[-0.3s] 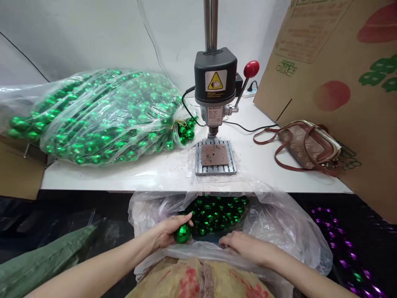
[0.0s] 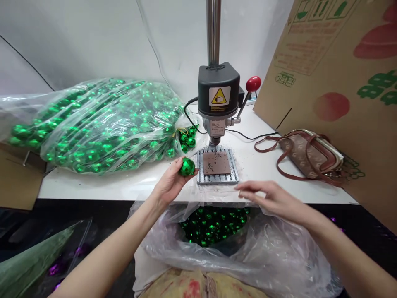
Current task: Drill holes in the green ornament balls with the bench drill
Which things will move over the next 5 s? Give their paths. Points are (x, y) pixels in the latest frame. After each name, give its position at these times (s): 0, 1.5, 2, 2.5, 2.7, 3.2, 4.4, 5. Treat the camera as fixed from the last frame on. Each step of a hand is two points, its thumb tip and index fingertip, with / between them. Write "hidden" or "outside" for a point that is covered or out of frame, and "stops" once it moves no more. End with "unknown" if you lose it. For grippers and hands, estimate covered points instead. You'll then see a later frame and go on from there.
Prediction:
drill lever with red knob: (247, 98) (242, 103) (242, 104) (242, 105) (241, 108) (240, 120) (241, 127) (240, 115)
green ornament ball: (187, 167) (212, 155) (213, 157) (214, 158) (215, 158) (214, 158) (215, 158) (211, 162)
left hand: (185, 159)/(186, 159) (218, 159)/(213, 148) (218, 160)/(214, 149) (220, 161)/(215, 152) (220, 162)/(214, 153) (219, 163)/(213, 153) (219, 163)/(214, 153) (219, 167)/(211, 160)
right hand: (243, 196)/(235, 192) (232, 51)/(245, 76) (233, 54)/(245, 77) (238, 45)/(247, 78) (238, 53)/(251, 87) (245, 96)/(249, 126) (239, 132)/(253, 145) (241, 83)/(247, 110)

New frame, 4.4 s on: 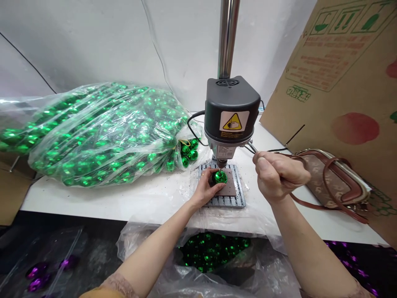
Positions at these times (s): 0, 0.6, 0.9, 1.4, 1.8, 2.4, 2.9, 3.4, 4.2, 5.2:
drill lever with red knob: (254, 151) (258, 140) (256, 141) (257, 140) (259, 142) (260, 141) (258, 147) (256, 150) (258, 143) (259, 141)
green ornament ball: (220, 178) (216, 183) (219, 264) hidden hidden hidden hidden hidden hidden hidden
green ornament ball: hidden hidden hidden (198, 155) (214, 171) (221, 178) (221, 178) (221, 178) (220, 178) hidden
left hand: (225, 184)/(219, 171) (225, 190)/(216, 180) (221, 215)/(217, 204) (202, 158)/(201, 152) (214, 170)/(209, 165) (224, 185)/(219, 170) (225, 186)/(219, 171) (224, 186)/(218, 171) (225, 184)/(218, 171) (195, 164)/(195, 158)
right hand: (256, 162)/(274, 180) (265, 108)/(271, 140) (266, 109)/(270, 141) (269, 109)/(271, 142) (272, 105)/(273, 140) (273, 104)/(274, 140) (270, 133)/(275, 165) (265, 150)/(274, 175) (265, 126)/(273, 156) (269, 109)/(274, 141)

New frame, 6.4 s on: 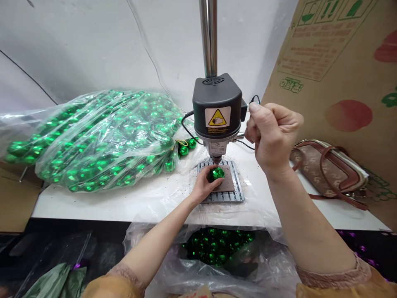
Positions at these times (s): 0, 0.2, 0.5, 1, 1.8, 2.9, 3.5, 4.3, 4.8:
green ornament ball: (218, 174) (218, 174) (218, 174) (218, 173) (219, 199) hidden hidden hidden hidden
green ornament ball: (183, 151) (183, 151) (183, 151) (183, 151) (183, 151) (201, 161) (216, 170) stops
left hand: (223, 178)/(218, 166) (223, 179)/(217, 167) (223, 179)/(217, 167) (223, 179)/(217, 167) (228, 208)/(219, 195) (202, 161)/(201, 156) (218, 176)/(214, 164) (222, 179)/(216, 168) (222, 179)/(216, 168)
right hand: (250, 106)/(258, 136) (251, 113)/(260, 144) (253, 132)/(262, 160) (250, 150)/(263, 170) (249, 111)/(259, 142) (252, 117)/(261, 148) (251, 118)/(261, 148) (253, 131)/(262, 159) (250, 149)/(261, 169)

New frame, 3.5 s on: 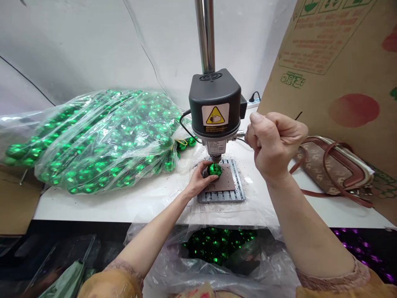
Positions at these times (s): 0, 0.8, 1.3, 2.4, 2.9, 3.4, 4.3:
green ornament ball: (215, 171) (217, 173) (216, 172) (216, 201) hidden hidden hidden
green ornament ball: (192, 142) (192, 142) (192, 142) (192, 142) (189, 142) (193, 147) (208, 170)
left hand: (219, 176)/(214, 163) (223, 178)/(216, 167) (222, 178)/(216, 168) (230, 209)/(221, 194) (192, 150)/(196, 149) (198, 150)/(195, 142) (210, 171)/(206, 163)
right hand: (251, 115)/(262, 147) (253, 129)/(264, 158) (250, 148)/(263, 169) (248, 98)/(261, 129) (250, 103)/(260, 135) (250, 103)/(261, 137) (250, 106)/(260, 138)

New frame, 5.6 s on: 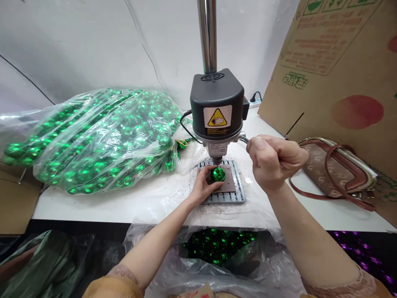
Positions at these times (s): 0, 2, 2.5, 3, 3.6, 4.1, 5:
drill lever with red knob: (247, 141) (244, 132) (246, 136) (248, 136) (248, 136) (247, 141) (246, 143)
green ornament ball: hidden hidden (199, 164) (213, 170) (218, 175) stops
left hand: (225, 182)/(217, 168) (194, 147)/(194, 140) (200, 163)/(200, 155) (217, 177)/(212, 162) (222, 182)/(217, 167) stops
right hand: (253, 140)/(265, 165) (255, 106)/(265, 139) (256, 105)/(264, 140) (256, 107)/(266, 141) (254, 110)/(267, 143) (255, 126)/(267, 157) (248, 155)/(270, 174)

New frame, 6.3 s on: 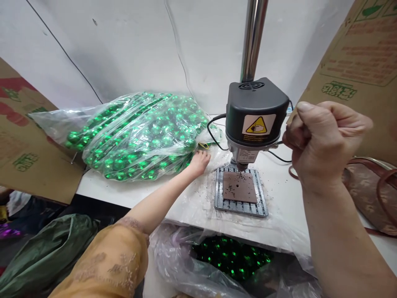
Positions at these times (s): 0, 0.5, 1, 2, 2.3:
green ornament ball: hidden (210, 154) (226, 178) (239, 181) (239, 181)
left hand: (208, 162)/(211, 161) (211, 151)/(213, 148) (231, 181)/(225, 167) (247, 189)/(240, 173) (246, 189)/(238, 173)
right hand: (297, 107)/(305, 136) (299, 106)/(309, 137) (300, 104)/(311, 135) (310, 100)/(310, 134) (302, 119)/(312, 154)

